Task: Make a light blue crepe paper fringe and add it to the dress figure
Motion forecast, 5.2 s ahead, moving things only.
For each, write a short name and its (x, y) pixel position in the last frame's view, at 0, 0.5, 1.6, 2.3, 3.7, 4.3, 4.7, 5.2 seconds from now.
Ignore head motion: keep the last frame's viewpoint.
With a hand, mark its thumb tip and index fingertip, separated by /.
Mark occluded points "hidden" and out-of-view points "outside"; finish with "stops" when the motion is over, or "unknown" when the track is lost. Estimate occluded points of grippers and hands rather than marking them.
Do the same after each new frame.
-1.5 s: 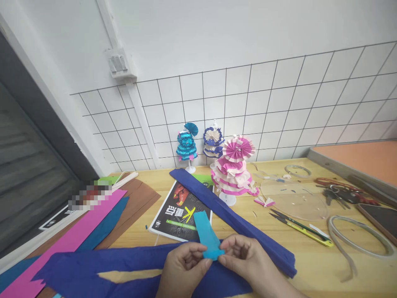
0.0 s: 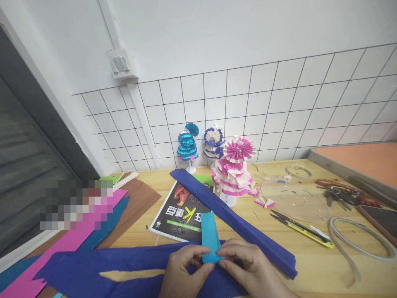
left hand: (210, 264)/(213, 254) (210, 262)/(213, 262) (208, 263)/(211, 259) (212, 262)/(214, 254) (214, 263)/(200, 229) (209, 262)/(202, 229) (209, 263)/(213, 254) (209, 264)/(214, 258)
right hand: (218, 258)/(213, 260) (219, 258)/(216, 262) (218, 260)/(215, 261) (218, 258)/(214, 256) (216, 261)/(215, 252) (216, 260)/(214, 252) (219, 262)/(212, 255) (220, 261)/(213, 258)

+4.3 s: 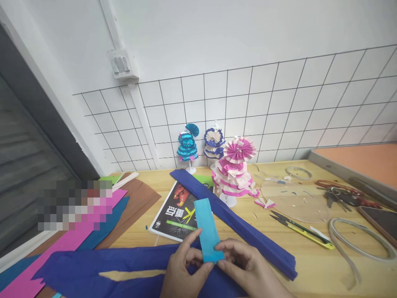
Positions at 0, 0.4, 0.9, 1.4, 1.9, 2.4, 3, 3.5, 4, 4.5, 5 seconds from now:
light blue crepe paper strip: (207, 232) (209, 237) (209, 243) (210, 244) (212, 244) (212, 244) (208, 242) (209, 236) (210, 236) (211, 235) (210, 244)
left hand: (209, 263)/(202, 230) (209, 264)/(213, 255) (208, 265)/(214, 258) (209, 265)/(214, 259) (207, 263)/(210, 263) (211, 271)/(215, 253) (211, 265)/(215, 260) (210, 263)/(211, 259) (211, 261)/(210, 254) (210, 262)/(212, 260) (208, 261)/(206, 252)
right hand: (216, 261)/(214, 253) (218, 262)/(212, 256) (220, 262)/(213, 258) (220, 264)/(211, 258) (221, 263)/(215, 266) (219, 263)/(217, 267) (217, 259)/(217, 261) (217, 258)/(216, 261) (217, 258)/(216, 254) (218, 257)/(216, 255) (218, 257)/(216, 249)

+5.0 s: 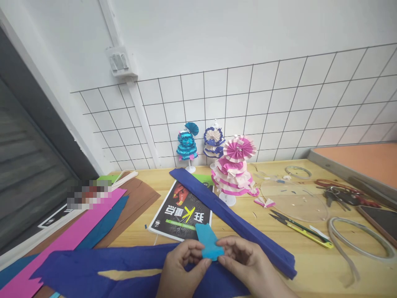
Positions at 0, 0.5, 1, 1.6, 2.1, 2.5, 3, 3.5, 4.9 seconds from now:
left hand: (207, 260)/(205, 251) (210, 264)/(204, 239) (208, 263)/(212, 258) (209, 265)/(213, 259) (210, 264)/(216, 263) (209, 265)/(215, 260) (208, 266)/(213, 252) (211, 267)/(217, 260) (208, 260)/(204, 245)
right hand: (218, 256)/(215, 248) (216, 263)/(211, 247) (218, 259)/(209, 253) (218, 259)/(212, 260) (216, 263)/(207, 259) (216, 261)/(209, 263) (216, 261)/(208, 264) (216, 264)/(214, 266) (218, 254)/(220, 245)

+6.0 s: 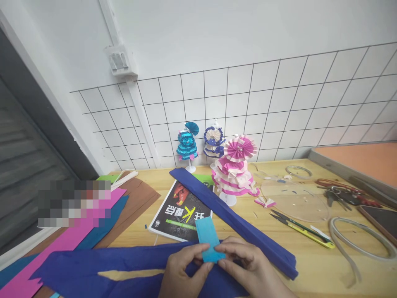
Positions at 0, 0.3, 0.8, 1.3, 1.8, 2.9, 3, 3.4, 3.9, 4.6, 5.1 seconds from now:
light blue crepe paper strip: (209, 240) (209, 240) (210, 244) (212, 248) (213, 246) (213, 247) (213, 246) (214, 246) (214, 250) (221, 276) (221, 278)
left hand: (207, 264)/(211, 246) (209, 264)/(213, 255) (210, 266)/(218, 262) (209, 263)/(213, 257) (210, 259)/(205, 245) (218, 260)/(219, 265) (217, 262)/(219, 264) (221, 265)/(216, 267) (215, 262)/(215, 263) (212, 261)/(212, 264) (210, 261)/(212, 268)
right hand: (218, 259)/(212, 253) (218, 261)/(209, 252) (218, 263)/(209, 255) (219, 266)/(210, 257) (223, 258)/(215, 260) (217, 260)/(216, 274) (217, 258)/(217, 271) (212, 271)/(214, 274) (218, 268)/(216, 268) (222, 262)/(219, 269) (222, 261)/(219, 268)

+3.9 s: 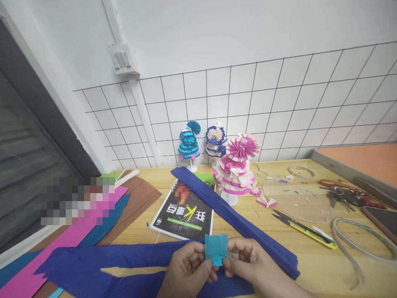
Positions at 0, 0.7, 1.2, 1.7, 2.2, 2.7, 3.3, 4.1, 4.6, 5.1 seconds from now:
light blue crepe paper strip: (216, 248) (222, 275) (222, 276) (220, 274) (216, 254) (216, 247) (216, 249) (215, 254) (216, 259) (217, 262)
left hand: (217, 260)/(216, 262) (214, 259)/(214, 262) (211, 259)/(213, 266) (220, 271)/(210, 261) (216, 264)/(213, 263) (214, 257)/(215, 264) (215, 258)/(205, 255) (220, 264)/(217, 265) (216, 261)/(211, 260) (216, 260)/(212, 263)
right hand: (220, 266)/(218, 267) (223, 260)/(220, 267) (224, 260)/(220, 266) (221, 264)/(220, 263) (222, 258)/(221, 260) (220, 254)/(224, 261) (219, 259)/(227, 249) (217, 266)/(220, 265) (220, 258)/(216, 257) (221, 261)/(220, 263)

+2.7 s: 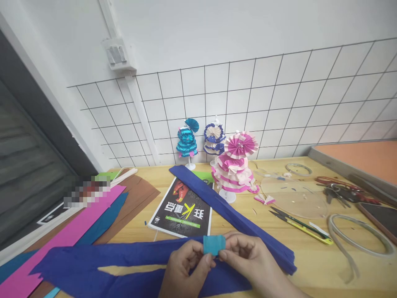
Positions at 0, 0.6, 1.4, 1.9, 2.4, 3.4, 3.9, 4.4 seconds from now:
light blue crepe paper strip: (214, 245) (214, 246) (213, 251) (214, 256) (215, 260) (217, 256) (214, 258) (212, 256)
left hand: (212, 254)/(213, 261) (213, 256)/(203, 253) (218, 262)/(214, 262) (214, 258)/(209, 258) (214, 257)/(210, 260) (214, 269)/(211, 247) (212, 268)/(213, 255) (218, 267)/(208, 241)
right hand: (218, 251)/(222, 259) (217, 257)/(224, 247) (215, 264)/(218, 262) (218, 256)/(214, 254) (218, 258)/(218, 261) (220, 262)/(217, 253) (220, 261)/(217, 253) (220, 257)/(216, 251)

